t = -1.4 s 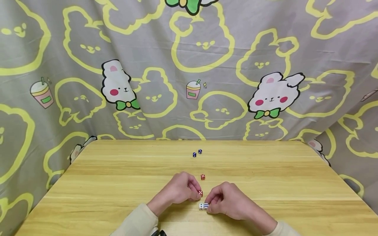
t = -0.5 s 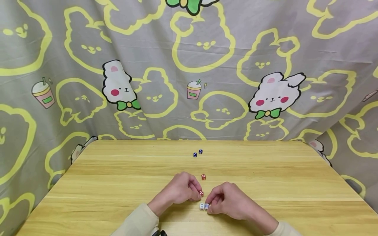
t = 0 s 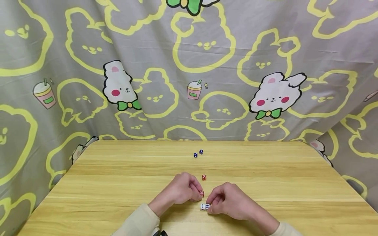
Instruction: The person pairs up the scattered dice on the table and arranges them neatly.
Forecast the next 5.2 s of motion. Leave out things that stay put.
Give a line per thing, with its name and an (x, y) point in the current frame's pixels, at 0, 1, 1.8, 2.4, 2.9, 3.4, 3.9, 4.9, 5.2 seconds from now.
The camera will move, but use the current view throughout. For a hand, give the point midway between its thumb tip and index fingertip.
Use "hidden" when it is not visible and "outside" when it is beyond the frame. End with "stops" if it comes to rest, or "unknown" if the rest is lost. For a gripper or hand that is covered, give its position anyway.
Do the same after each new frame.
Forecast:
red die: (204, 178) (204, 178) (204, 178) (204, 178) (204, 177) (205, 177) (205, 177) (210, 189) (210, 192)
right hand: (208, 212) (207, 211) (210, 199) (211, 180) (205, 180) (205, 181) (206, 180) (211, 193) (211, 195)

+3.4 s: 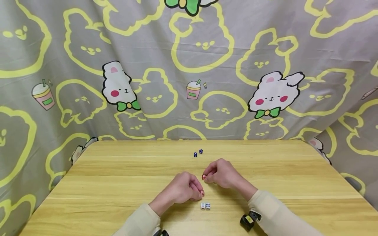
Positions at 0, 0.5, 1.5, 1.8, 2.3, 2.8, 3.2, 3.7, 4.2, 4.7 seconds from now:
red die: (204, 176) (205, 177) (210, 188) (210, 191) (209, 193) stops
right hand: (205, 180) (206, 180) (211, 192) (211, 194) (210, 197) stops

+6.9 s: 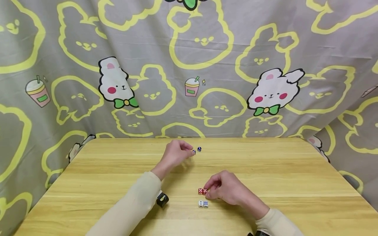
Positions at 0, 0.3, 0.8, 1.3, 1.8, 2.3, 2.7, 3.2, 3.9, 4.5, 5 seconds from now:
blue die: (194, 152) (194, 152) (194, 152) (194, 152) (194, 152) (194, 152) (194, 152) (195, 154) (198, 162) (197, 167) (198, 173)
left hand: (193, 152) (193, 150) (193, 152) (194, 154) (194, 154) (195, 154) (195, 154) (196, 156) (199, 164) (199, 170) (198, 176)

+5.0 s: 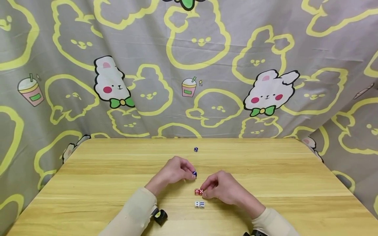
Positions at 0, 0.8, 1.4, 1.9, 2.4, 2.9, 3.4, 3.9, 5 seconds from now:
right hand: (202, 196) (202, 196) (202, 196) (202, 196) (202, 195) (202, 196) (202, 195) (203, 188) (200, 155)

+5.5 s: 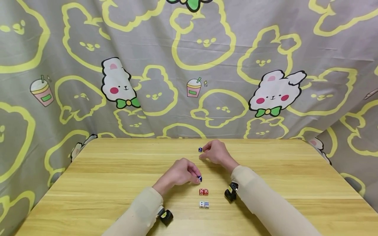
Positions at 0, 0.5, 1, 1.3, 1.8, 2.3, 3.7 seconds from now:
blue die: (200, 149) (200, 150) (201, 150) (202, 150) (205, 156) (204, 168) (205, 178)
right hand: (202, 155) (200, 153) (202, 152) (203, 153) (206, 158) (205, 170) (206, 183)

